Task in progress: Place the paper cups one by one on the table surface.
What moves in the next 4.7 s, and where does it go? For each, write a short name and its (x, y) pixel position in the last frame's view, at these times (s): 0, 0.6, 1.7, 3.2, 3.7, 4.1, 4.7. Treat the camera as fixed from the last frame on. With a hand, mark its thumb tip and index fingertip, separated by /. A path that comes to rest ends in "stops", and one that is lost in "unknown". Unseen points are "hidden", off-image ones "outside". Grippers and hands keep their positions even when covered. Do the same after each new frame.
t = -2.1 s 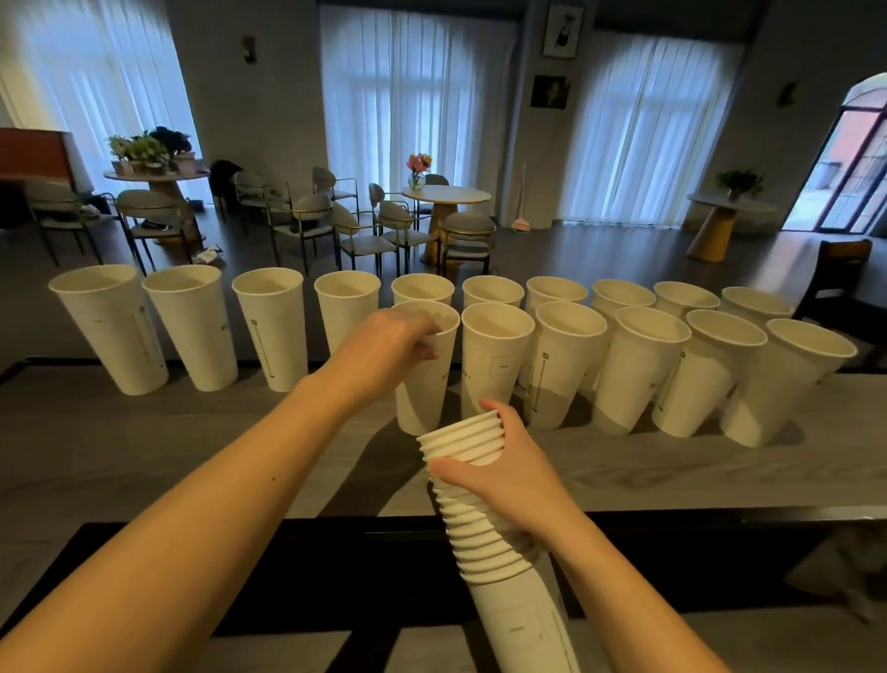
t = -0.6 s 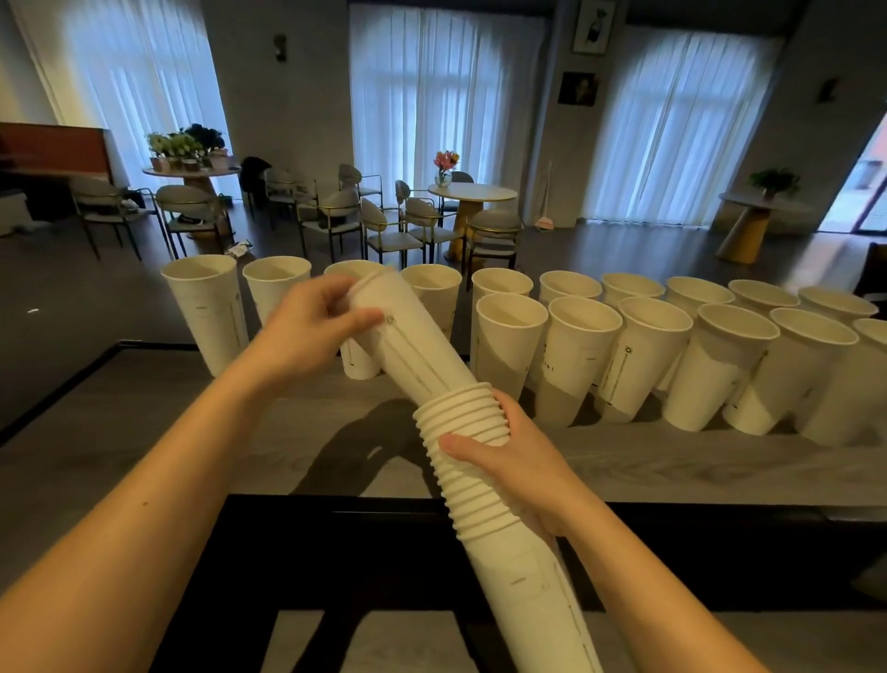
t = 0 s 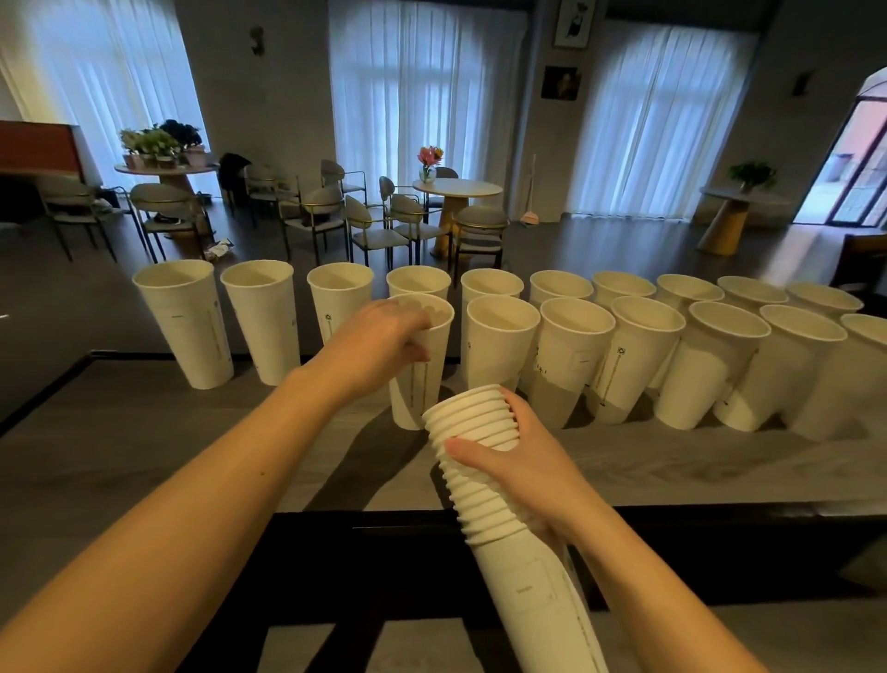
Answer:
stack of white paper cups: (510, 527) (547, 536) (460, 524) (366, 521) (388, 506) (365, 508) (296, 520)
white paper cup: hidden hidden (327, 373) (339, 346) stops
white paper cup: hidden hidden hidden (198, 345) (260, 360) (222, 342) (222, 342)
left hand: (426, 350)/(429, 330) (487, 394)/(491, 415) (335, 360)/(338, 342) (197, 318)/(189, 309) (278, 347)/(281, 325) (240, 325)/(254, 328) (198, 419)/(214, 419)
right hand: (447, 441)/(478, 388) (470, 449)/(489, 401) (380, 463)/(421, 365) (278, 474)/(319, 390) (310, 460)/(353, 375) (275, 460)/(326, 381) (158, 478)/(222, 391)

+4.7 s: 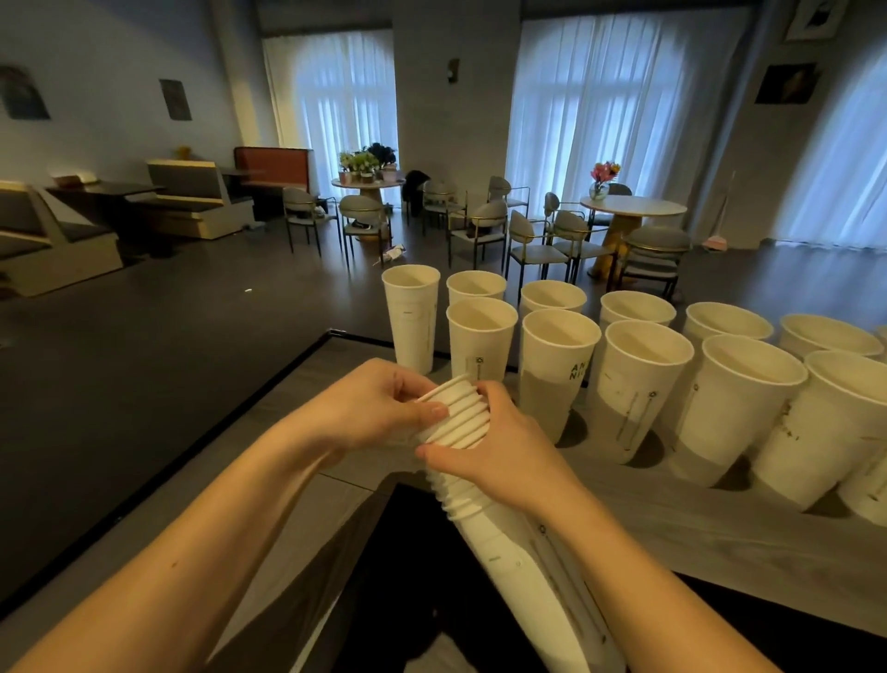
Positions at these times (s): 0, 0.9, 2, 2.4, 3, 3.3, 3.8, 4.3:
stack of white paper cups: (516, 525) (515, 518) (521, 523) (551, 542) (552, 541) (576, 540) (620, 557) (647, 568)
white paper cup: hidden (406, 351) (408, 325) stops
white paper cup: hidden hidden hidden hidden hidden hidden (510, 388) (463, 420)
left hand: (448, 408)/(458, 410) (408, 335)/(419, 311) (438, 404)/(448, 418) (377, 366)/(367, 364) (384, 383)/(389, 355) (487, 368)/(497, 366) (511, 394)/(509, 378) (480, 415)/(484, 382)
right hand: (416, 451)/(456, 386) (435, 455)/(480, 394) (431, 463)/(457, 374) (467, 470)/(495, 393) (468, 462)/(497, 384) (477, 462)/(510, 378) (519, 489)/(547, 393) (548, 497)/(581, 406)

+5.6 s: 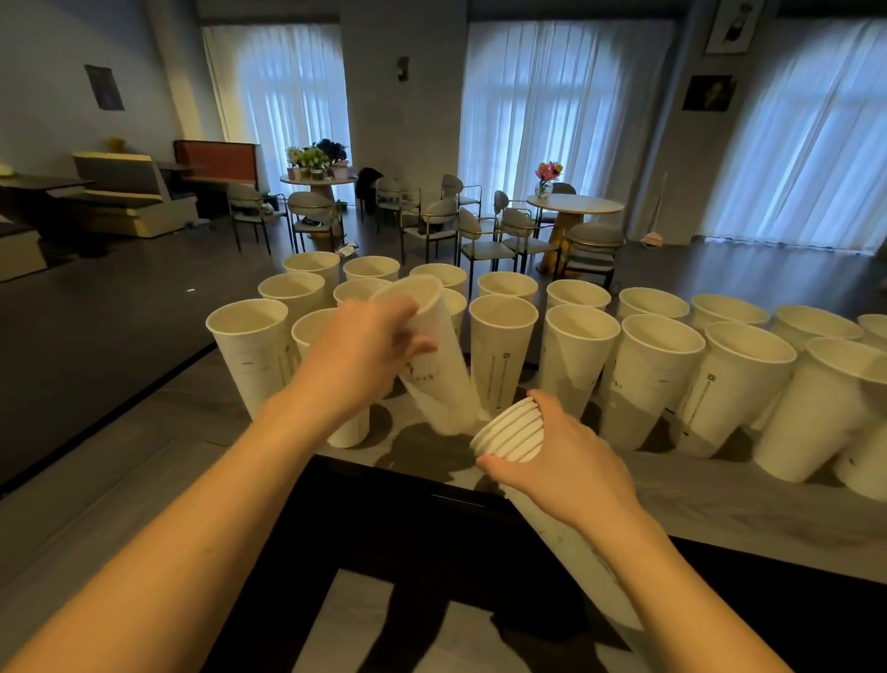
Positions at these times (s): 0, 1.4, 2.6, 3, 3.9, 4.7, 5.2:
stack of white paper cups: (561, 516) (647, 545) (780, 579) (786, 568) (814, 580) (878, 587) (881, 596)
white paper cup: (432, 354) (407, 386) stops
white paper cup: hidden (534, 377) (479, 393) stops
white paper cup: hidden hidden hidden (682, 381) (575, 396) stops
white paper cup: hidden hidden hidden hidden hidden (772, 410) (708, 445)
left hand: (435, 336)/(423, 332) (527, 349)/(529, 345) (701, 434)/(717, 458) (678, 348)/(668, 325) (744, 403)/(728, 375) (766, 378)/(766, 352) (737, 418)/(732, 374)
right hand: (475, 458)/(522, 388) (550, 484)/(592, 418) (646, 489)/(670, 421) (681, 500)/(703, 421) (696, 476)/(719, 399) (758, 508)/(814, 451) (770, 509)/(828, 438)

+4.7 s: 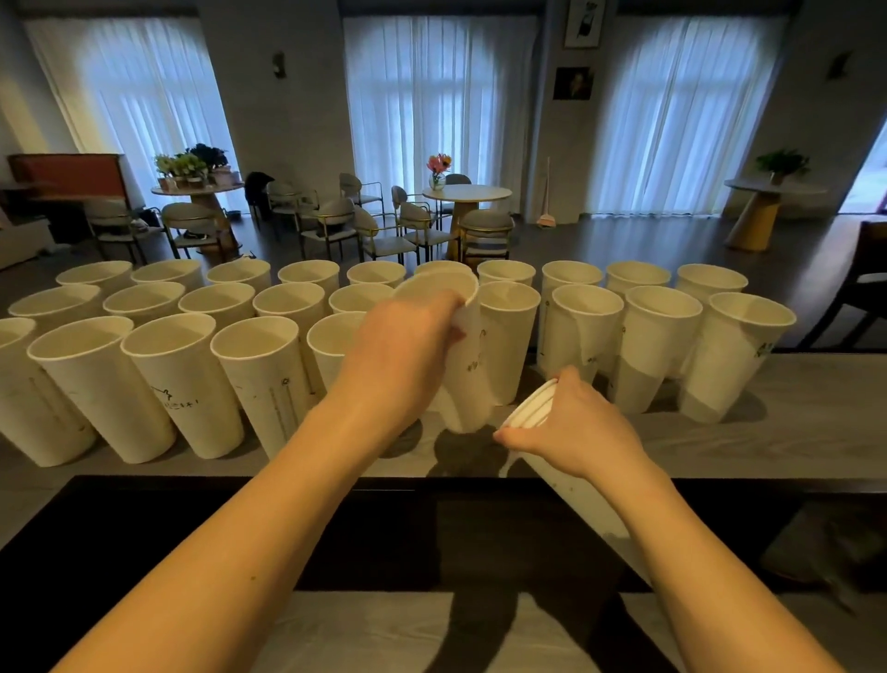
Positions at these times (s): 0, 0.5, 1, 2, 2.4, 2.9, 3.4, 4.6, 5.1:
stack of white paper cups: (579, 479) (578, 485) (630, 491) (662, 492) (681, 483) (745, 521) (735, 486) (834, 431) (797, 400)
white paper cup: (455, 347) (440, 389) (445, 368) stops
white paper cup: hidden hidden hidden (523, 381) (524, 362) stops
white paper cup: hidden hidden hidden hidden hidden (666, 360) (608, 393) (607, 355) (607, 355)
left hand: (456, 322)/(461, 299) (467, 361)/(465, 324) (583, 391)/(589, 413) (546, 360)/(542, 346) (679, 356)/(663, 367) (666, 321)/(650, 328) (653, 367)/(642, 342) (740, 378)/(742, 367) (723, 370)/(731, 354)
right hand: (490, 435)/(547, 379) (493, 433)/(554, 366) (531, 425)/(578, 361) (571, 423)/(637, 367) (600, 409)/(663, 355) (647, 450)/(698, 401) (659, 412)/(724, 361) (790, 402)/outside (762, 385)/(858, 337)

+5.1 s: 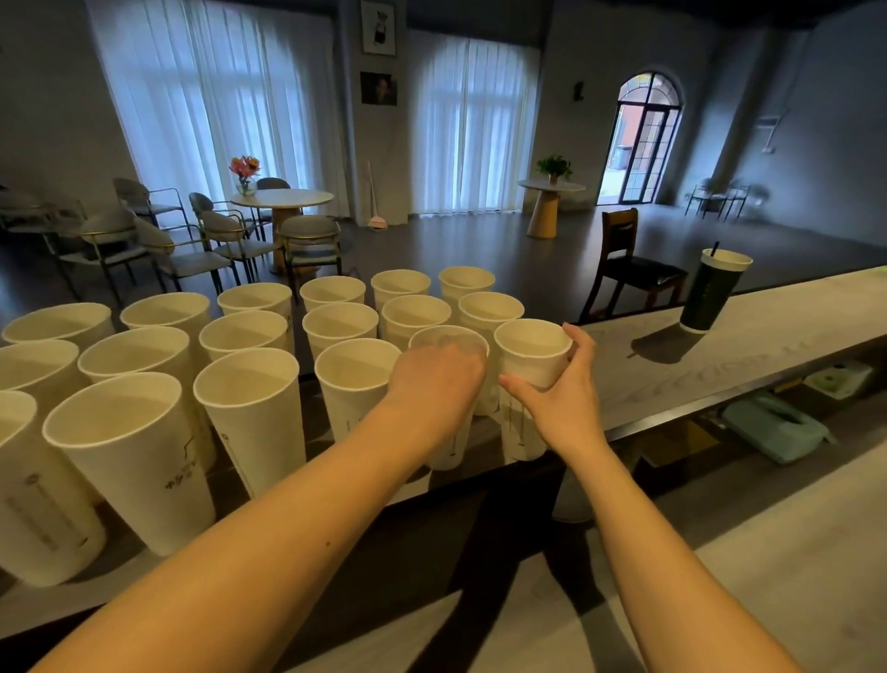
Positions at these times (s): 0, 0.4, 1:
stack of white paper cups: (528, 386) (518, 383) (521, 366)
white paper cup: (356, 382) (356, 382) (366, 414)
left hand: (464, 373)/(470, 355) (454, 379)/(462, 358) (387, 405)/(385, 372)
right hand: (501, 378)/(561, 322) (488, 382)/(555, 328) (422, 389)/(404, 347)

